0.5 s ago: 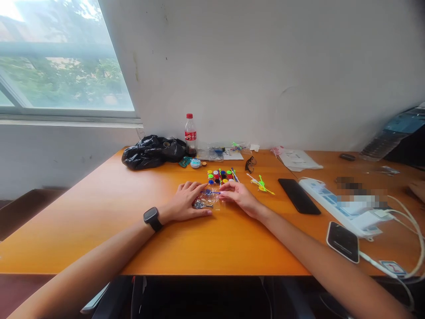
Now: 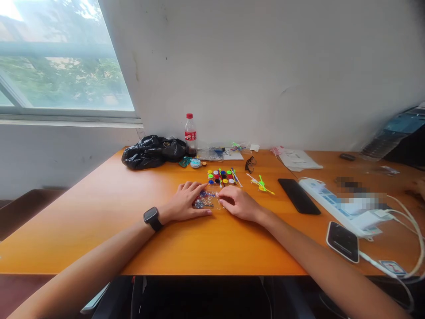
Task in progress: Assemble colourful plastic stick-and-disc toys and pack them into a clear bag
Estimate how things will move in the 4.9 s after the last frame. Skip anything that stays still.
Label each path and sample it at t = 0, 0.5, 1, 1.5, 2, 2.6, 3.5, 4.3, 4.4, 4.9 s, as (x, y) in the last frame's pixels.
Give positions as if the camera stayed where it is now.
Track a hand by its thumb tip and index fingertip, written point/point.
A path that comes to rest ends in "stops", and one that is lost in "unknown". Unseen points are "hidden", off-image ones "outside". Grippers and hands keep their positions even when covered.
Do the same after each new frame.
yellow stick-and-disc toy: (262, 188) (262, 188) (264, 183) (266, 179) (242, 179) (218, 198) (207, 203) stops
right hand: (221, 200)/(217, 202) (218, 203)/(210, 198) (247, 181)/(250, 180) (264, 179)/(264, 180) (246, 172)/(248, 172) (222, 194)/(223, 193) (216, 198)/(218, 195) (213, 200)/(211, 198) (214, 205)/(211, 200) (219, 207)/(215, 208)

